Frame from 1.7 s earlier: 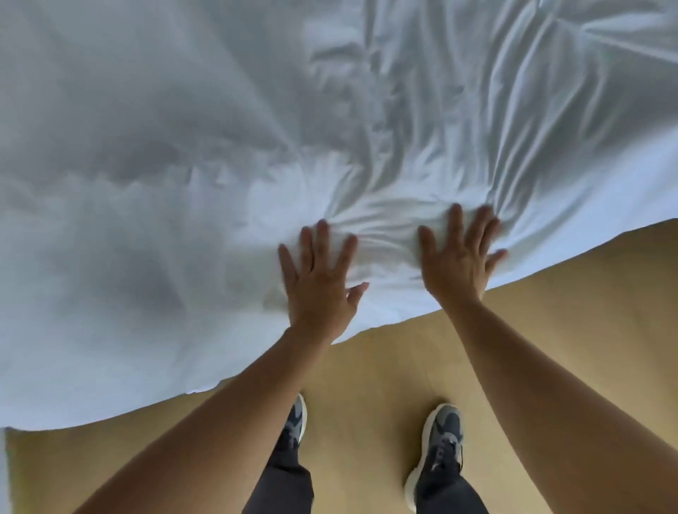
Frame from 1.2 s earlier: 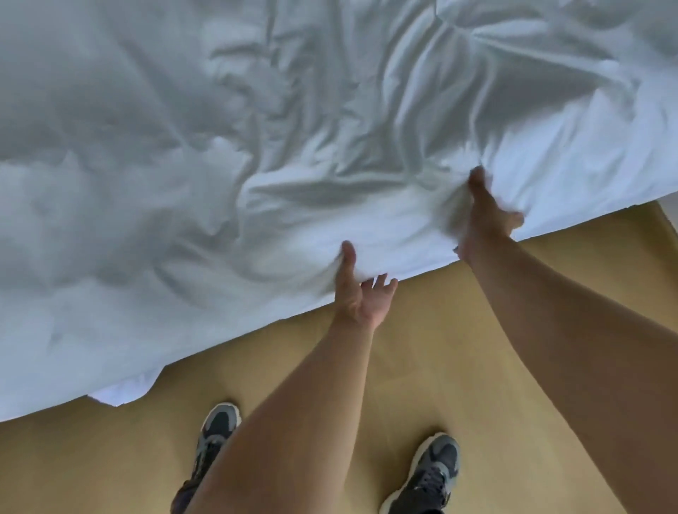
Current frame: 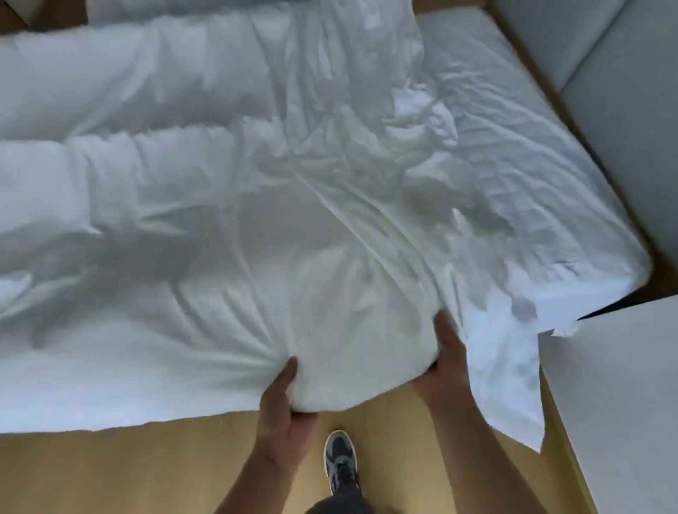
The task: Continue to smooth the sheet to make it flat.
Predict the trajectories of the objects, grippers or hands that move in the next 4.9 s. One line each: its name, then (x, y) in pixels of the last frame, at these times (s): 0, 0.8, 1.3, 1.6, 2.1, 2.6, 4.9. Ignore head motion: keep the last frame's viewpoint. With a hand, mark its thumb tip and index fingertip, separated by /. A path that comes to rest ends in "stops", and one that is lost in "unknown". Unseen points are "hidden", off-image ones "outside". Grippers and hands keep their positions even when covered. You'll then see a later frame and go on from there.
white duvet: (244, 223) (288, 186) (317, 162) (380, 144) (305, 175) (203, 243) hidden

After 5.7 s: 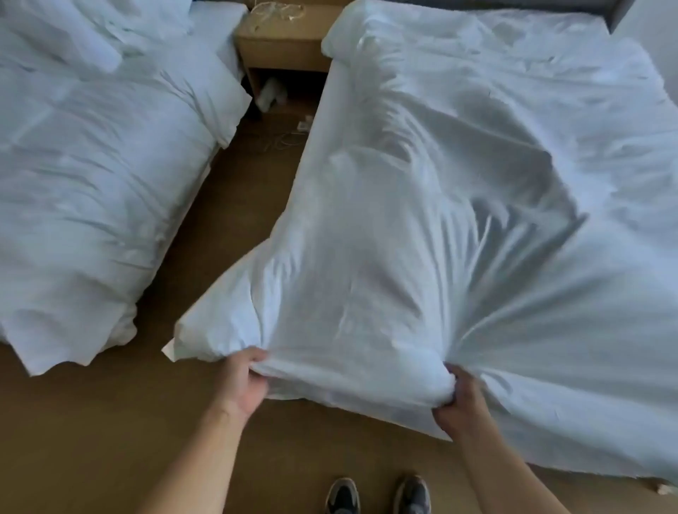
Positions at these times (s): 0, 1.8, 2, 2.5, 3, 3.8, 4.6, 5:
white duvet: (456, 223) (362, 225) (335, 175) (369, 124) (372, 75) (388, 27) (406, 28) (403, 40)
left hand: (269, 352)/(274, 331) (247, 306)/(250, 309) (243, 232)/(259, 248) (299, 134)/(308, 147) (317, 97)/(325, 109) (326, 28)/(333, 45) (357, 38)/(361, 42) (366, 35)/(373, 38)
right hand: (436, 363)/(428, 355) (262, 296)/(290, 295) (238, 214)/(274, 207) (276, 210)/(287, 216) (312, 104)/(348, 107) (350, 54)/(352, 59) (360, 50)/(360, 54) (360, 35)/(365, 43)

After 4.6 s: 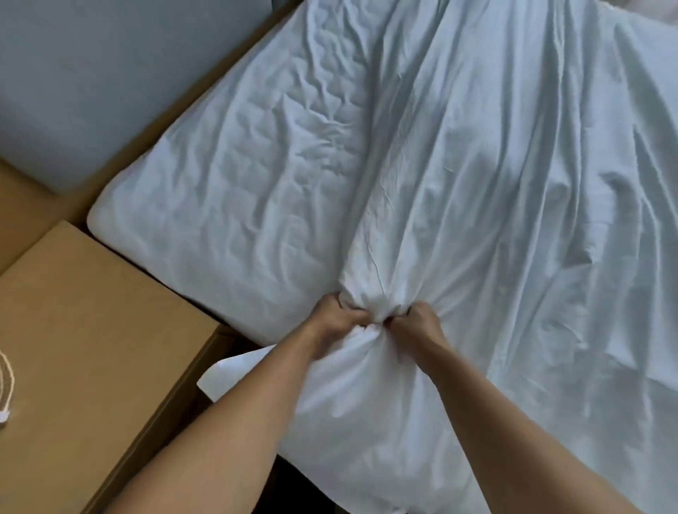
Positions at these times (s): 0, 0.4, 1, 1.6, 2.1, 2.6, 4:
white duvet: (519, 233) (491, 242) (497, 202) (486, 201) (533, 254) (617, 330) outside
left hand: (378, 321)/(370, 309) (336, 278)/(299, 250) (328, 212)/(300, 213) (343, 189)/(310, 203) (353, 189)/(340, 174) (423, 274)/(419, 246) outside
right hand: (391, 322)/(391, 323) (342, 297)/(355, 291) (366, 271)/(404, 250) (411, 255)/(455, 251) (521, 305)/(545, 302) outside outside

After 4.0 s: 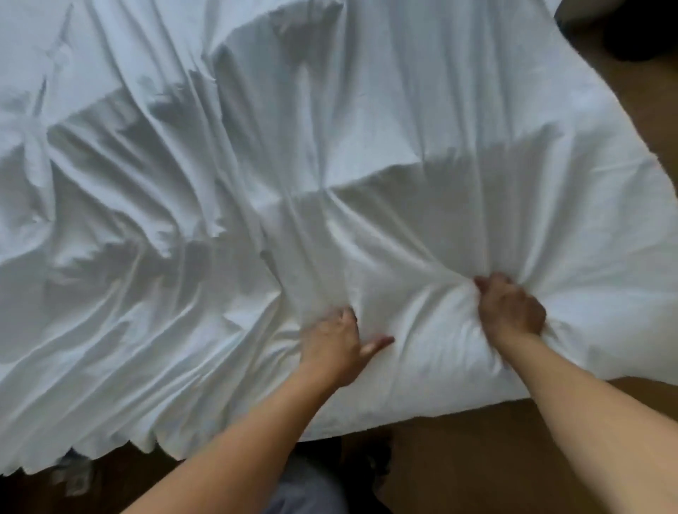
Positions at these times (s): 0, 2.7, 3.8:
white duvet: (318, 201) (501, 73) outside
left hand: (382, 328)/(356, 322) (642, 211)/(621, 212) outside
right hand: (480, 277)/(497, 292) (592, 84)/(572, 115) outside

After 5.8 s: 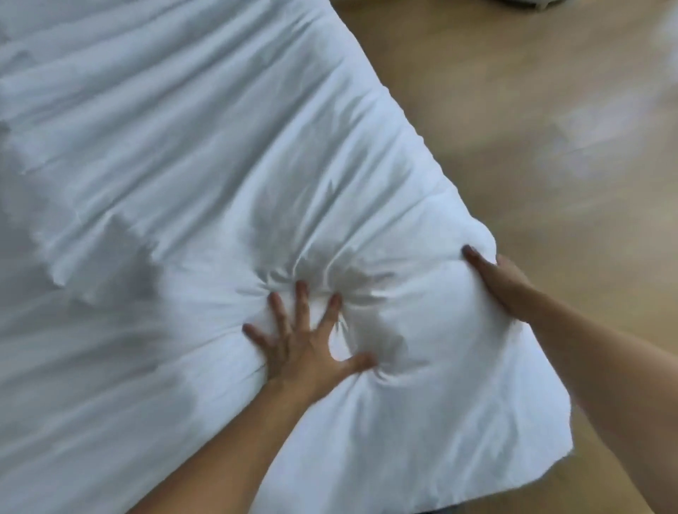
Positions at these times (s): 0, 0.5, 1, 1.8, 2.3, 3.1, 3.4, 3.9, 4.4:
white duvet: (233, 244) (326, 185) (332, 151) (91, 283) outside outside outside outside hidden
left hand: (375, 355)/(332, 289) (468, 251)/(439, 214) (450, 258)/(428, 220) (97, 403)/(72, 372) outside outside outside outside outside
right hand: (459, 246)/(481, 258) (452, 246)/(446, 259) (465, 239)/(477, 247) (168, 375)/(173, 325) outside outside outside unknown

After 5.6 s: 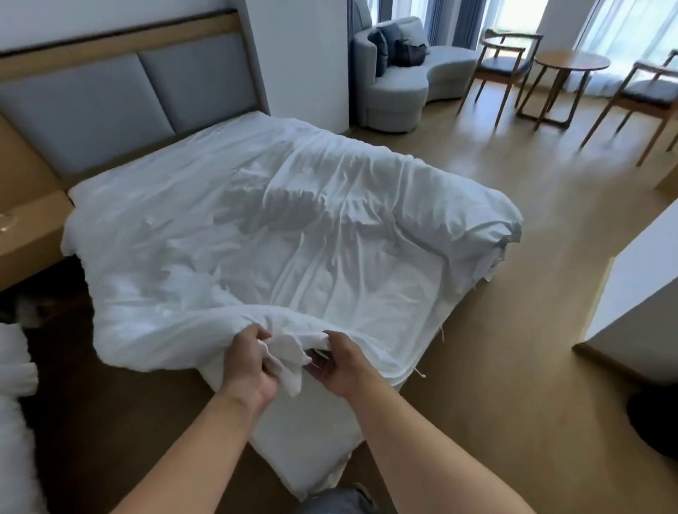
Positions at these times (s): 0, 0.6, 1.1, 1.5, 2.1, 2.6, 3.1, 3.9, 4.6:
white duvet: (286, 233) (405, 176) (424, 170) (414, 149) (369, 126) (362, 130) (352, 94) (299, 208) (311, 234)
left hand: (270, 338)/(271, 334) (427, 241)/(423, 242) (460, 198)/(452, 202) (437, 200)/(430, 207) (421, 190)/(419, 193) (424, 195)/(424, 195) (371, 113)/(368, 111) (399, 317)/(391, 323) (362, 326)/(368, 344)
right hand: (313, 344)/(308, 339) (535, 220)/(529, 248) (506, 207)/(501, 211) (469, 176)/(466, 176) (434, 202)/(430, 201) (413, 175)/(416, 187) (350, 116)/(348, 122) (425, 275)/(425, 275) (431, 221)/(448, 242)

